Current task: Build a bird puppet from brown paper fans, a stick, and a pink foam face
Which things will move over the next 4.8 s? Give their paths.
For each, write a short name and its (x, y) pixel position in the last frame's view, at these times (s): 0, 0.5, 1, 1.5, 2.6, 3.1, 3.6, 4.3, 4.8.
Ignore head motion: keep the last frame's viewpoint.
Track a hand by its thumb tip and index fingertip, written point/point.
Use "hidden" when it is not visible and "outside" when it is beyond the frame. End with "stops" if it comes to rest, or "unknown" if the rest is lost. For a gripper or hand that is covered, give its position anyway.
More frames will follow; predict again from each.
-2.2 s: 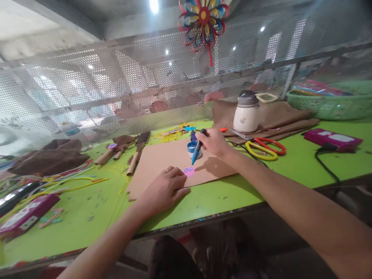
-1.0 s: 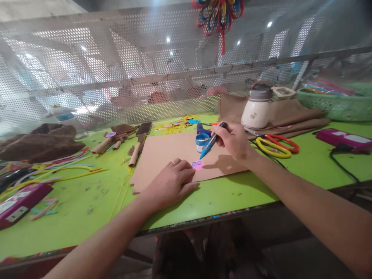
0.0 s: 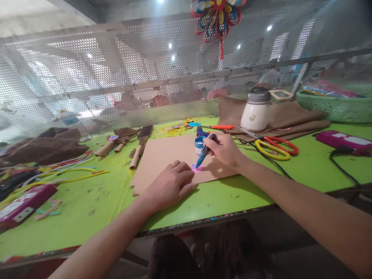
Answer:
blue and black marker pen: (205, 151) (205, 151) (205, 151) (204, 151) (205, 151) (205, 151) (205, 151) (205, 152) (213, 138)
right hand: (204, 140)/(210, 149) (203, 140)/(210, 149) (204, 141)/(209, 149) (204, 141)/(210, 150) (205, 141)/(212, 150) (204, 141)/(211, 150) (204, 141)/(210, 150) (205, 141)/(210, 150) (216, 126)/(217, 137)

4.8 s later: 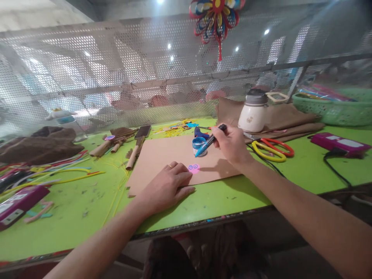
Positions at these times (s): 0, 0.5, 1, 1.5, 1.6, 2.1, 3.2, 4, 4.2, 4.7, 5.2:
blue and black marker pen: (210, 140) (205, 129) (205, 136) (216, 129) (210, 142) (203, 152) stops
right hand: (213, 128)/(215, 139) (205, 120)/(210, 129) (203, 128)/(207, 136) (217, 116)/(219, 129) (211, 127)/(215, 139) (202, 142)/(208, 152) (202, 144)/(207, 153) stops

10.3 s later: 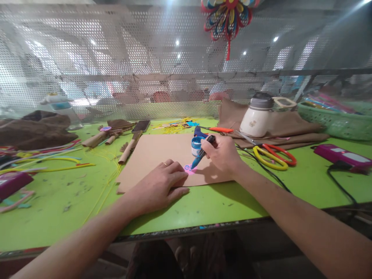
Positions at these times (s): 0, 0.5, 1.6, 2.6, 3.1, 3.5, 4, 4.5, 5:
blue and black marker pen: (202, 152) (215, 136) (205, 134) (208, 149) (201, 155) stops
right hand: (203, 142)/(208, 152) (220, 123)/(220, 134) (201, 128)/(205, 136) (209, 135)/(211, 147) (201, 142)/(207, 154) (200, 145)/(205, 156) (199, 146)/(201, 155) stops

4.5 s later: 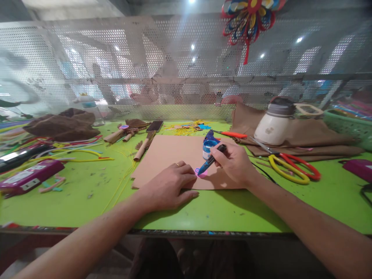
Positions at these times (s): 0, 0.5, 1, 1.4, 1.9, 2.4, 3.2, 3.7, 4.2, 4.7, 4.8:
right hand: (212, 149)/(213, 160) (211, 150)/(212, 160) (211, 150)/(212, 159) (212, 149)/(213, 159) (212, 150)/(215, 160) (216, 146)/(223, 158) stops

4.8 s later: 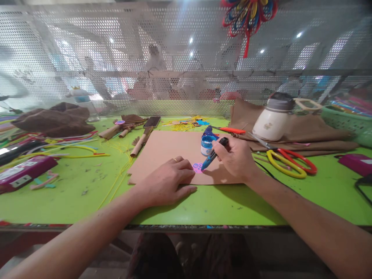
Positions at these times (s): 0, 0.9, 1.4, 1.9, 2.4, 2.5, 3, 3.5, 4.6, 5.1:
blue and black marker pen: (214, 154) (212, 157) (213, 155) (216, 152) (231, 125) (227, 127) (215, 130) (214, 132) (233, 132) (218, 158)
left hand: (197, 189)/(197, 184) (197, 189)/(196, 184) (196, 189)/(197, 183) (196, 189)/(195, 184) (194, 188)/(191, 186) (194, 188)/(191, 186) (194, 189)/(189, 186) (195, 189)/(190, 186) (195, 189)/(192, 185) (195, 188)/(195, 184)
right hand: (215, 144)/(221, 155) (211, 148)/(214, 157) (215, 146)/(219, 156) (217, 141)/(224, 154) (238, 112)/(237, 123) (233, 112)/(233, 124) (212, 124)/(219, 132) (211, 126)/(217, 135) (236, 118)/(238, 135) (220, 147)/(223, 162)

